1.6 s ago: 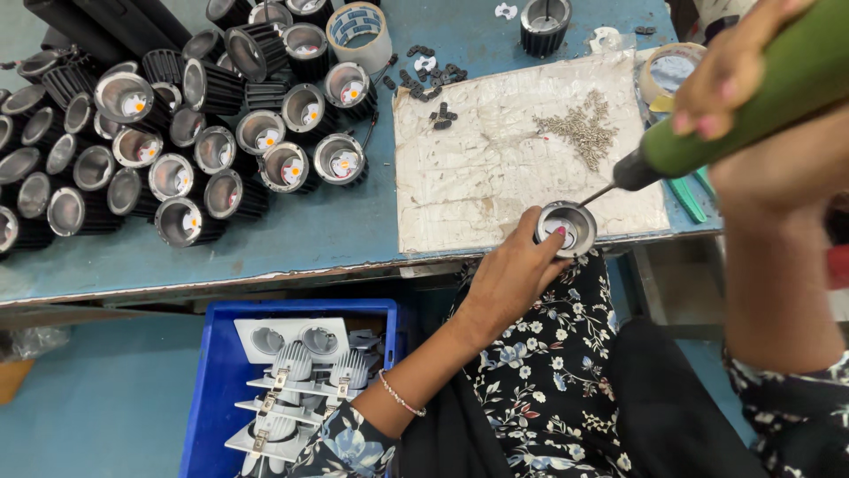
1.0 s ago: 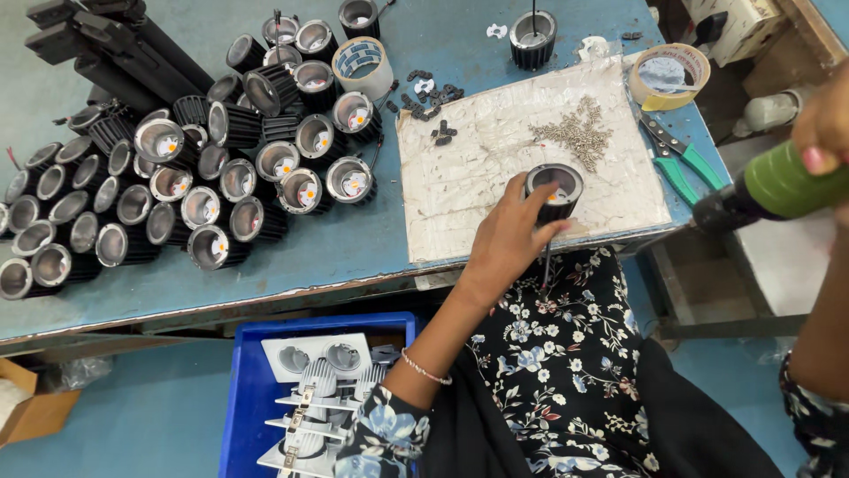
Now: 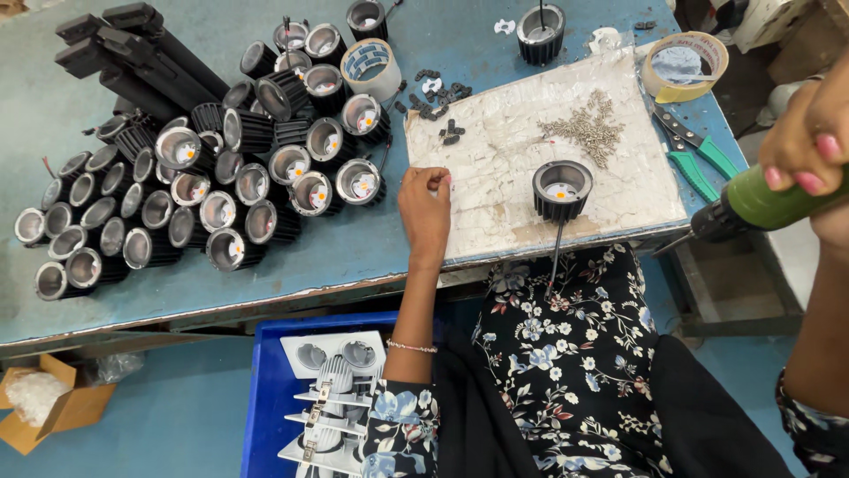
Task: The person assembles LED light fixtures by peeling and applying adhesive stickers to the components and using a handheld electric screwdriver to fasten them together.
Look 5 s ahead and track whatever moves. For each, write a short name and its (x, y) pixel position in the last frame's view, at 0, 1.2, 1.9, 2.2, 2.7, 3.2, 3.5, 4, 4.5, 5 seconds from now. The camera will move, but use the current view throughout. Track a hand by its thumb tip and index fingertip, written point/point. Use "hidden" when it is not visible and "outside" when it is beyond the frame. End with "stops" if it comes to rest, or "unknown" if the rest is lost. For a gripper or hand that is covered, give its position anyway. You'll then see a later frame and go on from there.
green electric screwdriver: (772, 197) (750, 178) (719, 131) (720, 135) (734, 131) (777, 120) (767, 135) (732, 112) (622, 87) (593, 90)
black finned LED housing with wire: (561, 190) (561, 190) (561, 190) (561, 190) (561, 190) (554, 185) (505, 175) (523, 210) (523, 204) (525, 203)
left hand: (447, 179)/(445, 175) (482, 210)/(492, 206) (574, 262)/(566, 253) (578, 258)/(565, 254) (593, 256)/(574, 244) (562, 217)/(538, 129) (540, 189)/(480, 153) (543, 232)/(508, 196) (536, 232)/(516, 200) (517, 226)/(508, 205)
right hand: (818, 146)/(832, 169) (785, 106)/(780, 116) (834, 100)/(720, 117) outside/(709, 108) outside/(730, 109) outside/(819, 75) outside/(832, 81) (810, 57)/(793, 93) (660, 72)/(631, 84) (657, 74)/(603, 64)

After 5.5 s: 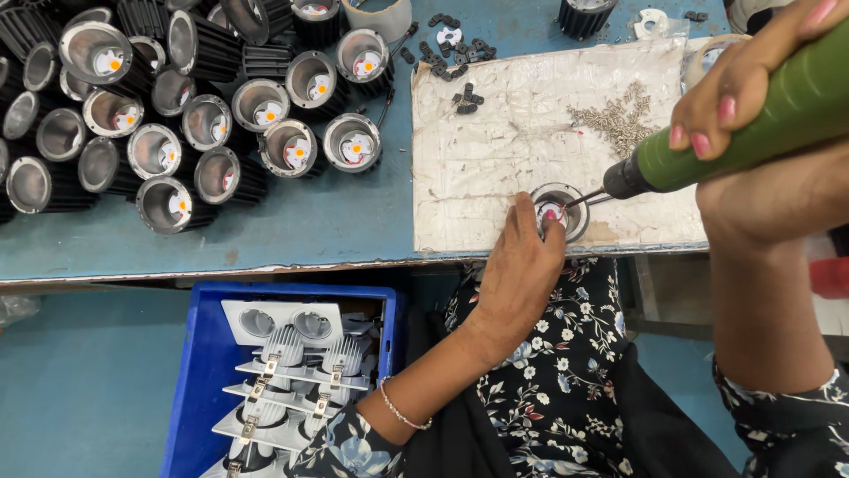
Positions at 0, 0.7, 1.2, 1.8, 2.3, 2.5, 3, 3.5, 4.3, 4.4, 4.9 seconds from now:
green electric screwdriver: (749, 119) (726, 125) (705, 112) (686, 89) (712, 87) (710, 91) (743, 72) (743, 72) (702, 86) (697, 91) (675, 56)
left hand: (538, 244)/(539, 216) (539, 245)/(544, 221) (538, 246)/(543, 223) (550, 245)/(547, 222) (560, 246)/(550, 222) (561, 245)/(552, 219) (562, 247)/(552, 213) (579, 241)/(551, 177) stops
right hand: outside/(759, 75) outside/(728, 83) (804, 84)/(684, 103) (745, 91)/(650, 84) (808, 102)/(679, 79) (792, 109)/(680, 88) outside/(742, 71) outside/(702, 73) (757, 136)/(650, 102) (732, 145)/(635, 108) (800, 75)/(657, 83)

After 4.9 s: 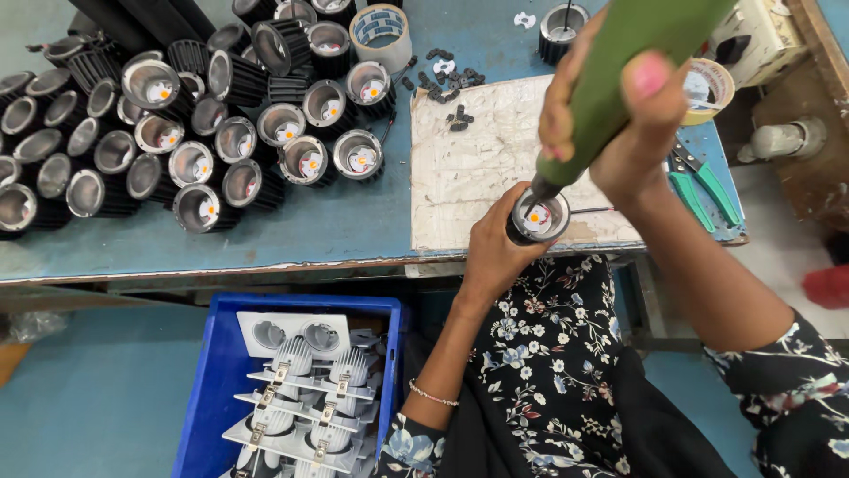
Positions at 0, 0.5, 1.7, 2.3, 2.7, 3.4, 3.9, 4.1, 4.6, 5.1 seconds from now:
green electric screwdriver: (613, 73) outside hidden outside outside outside outside outside outside hidden
black finned LED housing with wire: (537, 216) (568, 243) (600, 287) (568, 296) (510, 290) (529, 256) (554, 215) (561, 217) (554, 222) (548, 233)
left hand: (556, 238)/(527, 182) (590, 264)/(569, 206) (584, 289)/(576, 246) (548, 300)/(542, 261) (555, 291)/(543, 252) (538, 277)/(518, 221) (559, 244)/(534, 187) (571, 243)/(541, 179) (567, 248)/(544, 178) (562, 258)/(529, 170)
right hand: (648, 69)/(583, 87) outside (608, 288)/(608, 246) (599, 299)/(594, 253) (541, 312)/(533, 272) (569, 295)/(575, 233) (578, 250)/(570, 195) (600, 250)/(598, 195) (571, 230)/(565, 209) (565, 227)/(557, 214)

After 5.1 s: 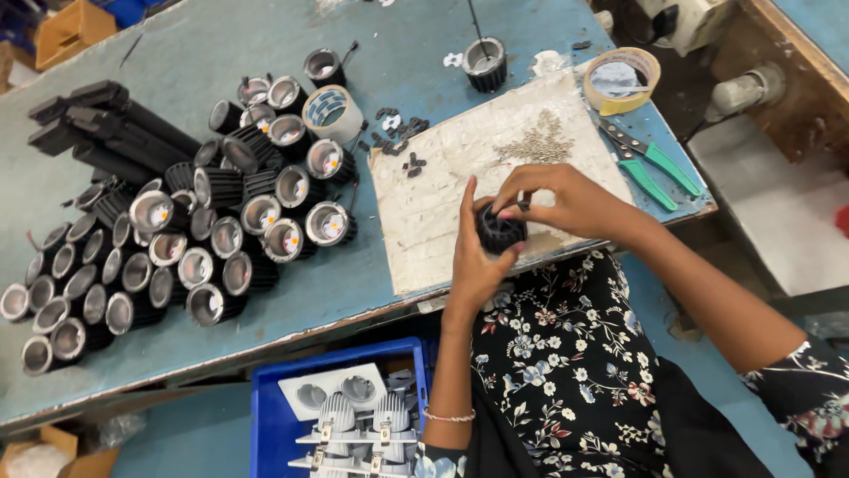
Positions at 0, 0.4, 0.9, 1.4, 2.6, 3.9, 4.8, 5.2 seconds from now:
small black plastic clip: hidden hidden hidden hidden hidden (421, 164) (518, 167) (509, 210)
left hand: (525, 247)/(471, 177) (542, 260)/(479, 191) (520, 247)/(475, 184) (516, 246)/(481, 200) (509, 243)/(503, 212) (513, 245)/(505, 218) (522, 252)/(512, 226) (519, 253)/(515, 230)
right hand: (507, 221)/(500, 210) (507, 208)/(512, 208) (515, 216)/(511, 206) (508, 229)/(514, 217) (513, 245)/(518, 235) (417, 178)/(413, 169) (531, 172)/(522, 163) (523, 210)/(516, 198)

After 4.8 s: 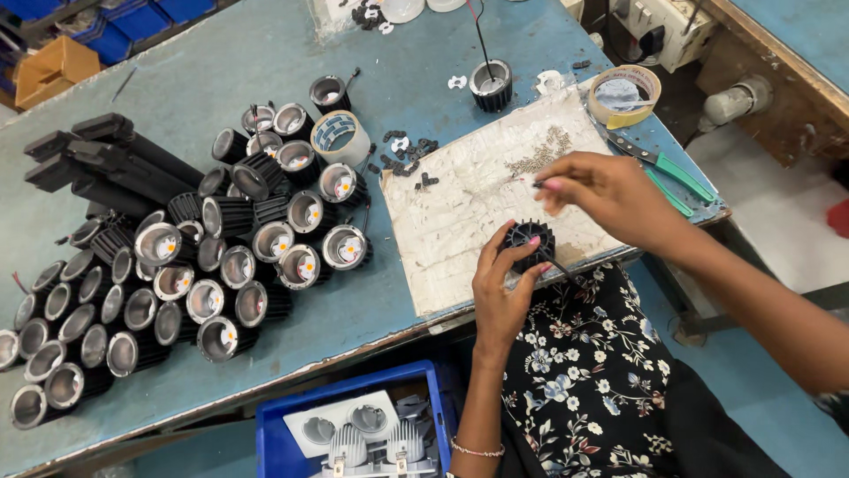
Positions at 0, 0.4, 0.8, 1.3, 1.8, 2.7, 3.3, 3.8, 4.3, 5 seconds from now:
small black plastic clip: (539, 185) (531, 227) (529, 230) (529, 231) (532, 232) hidden hidden hidden hidden hidden
left hand: (545, 267)/(535, 242) (542, 268)/(537, 246) (544, 267)/(536, 248) (522, 256)/(522, 235) (531, 244)/(531, 238) stops
right hand: (552, 189)/(541, 181) (545, 226)/(536, 215) (545, 241)/(541, 230) (550, 248)/(543, 238) (557, 250)/(548, 240) (553, 145)/(550, 138) (551, 133)/(555, 124) (635, 61)/(637, 62) (675, 60)/(684, 57) (582, 96)/(588, 89)

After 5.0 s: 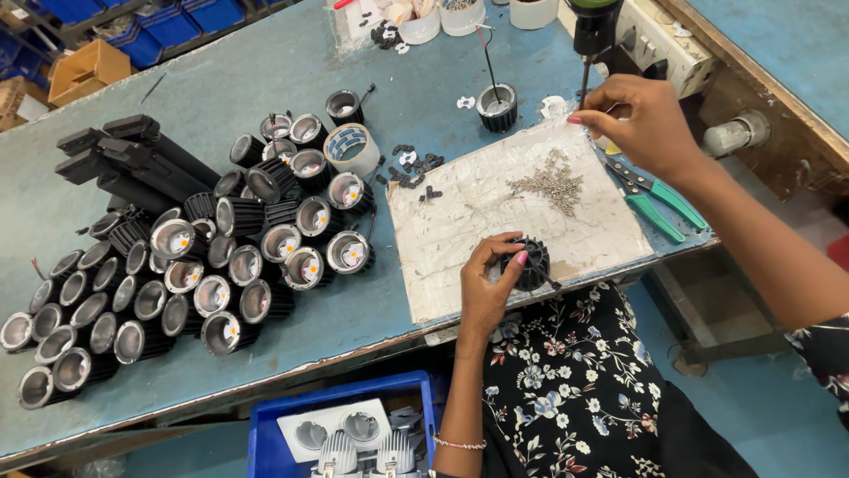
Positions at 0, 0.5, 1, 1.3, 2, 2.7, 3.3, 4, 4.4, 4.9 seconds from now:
green electric screwdriver: (597, 16) (593, 15) (644, 24) (643, 36) (598, 95) (556, 120) (547, 124) (536, 131) (540, 135) (681, 90)
black finned LED housing with wire: (525, 263) (521, 263) (520, 262) (521, 263) (513, 256) (510, 253) (507, 253) (511, 253) (511, 250) (511, 259)
left hand: (523, 257)/(521, 250) (519, 255)/(518, 249) (519, 255)/(518, 248) (518, 254)/(517, 246) (514, 252)/(514, 239) (514, 249)/(514, 237) (511, 249)/(512, 233) (529, 273)/(513, 238) (531, 272)/(514, 238) (518, 283)/(509, 227)
right hand: (574, 120)/(581, 114) (569, 126)/(587, 111) (652, 103)/(674, 59) (636, 42)/(658, 45) (638, 79)/(590, 93) (619, 108)/(547, 124) (605, 102)/(542, 125) (583, 113)/(526, 127) (598, 111)/(536, 140) (773, 28)/(696, 68)

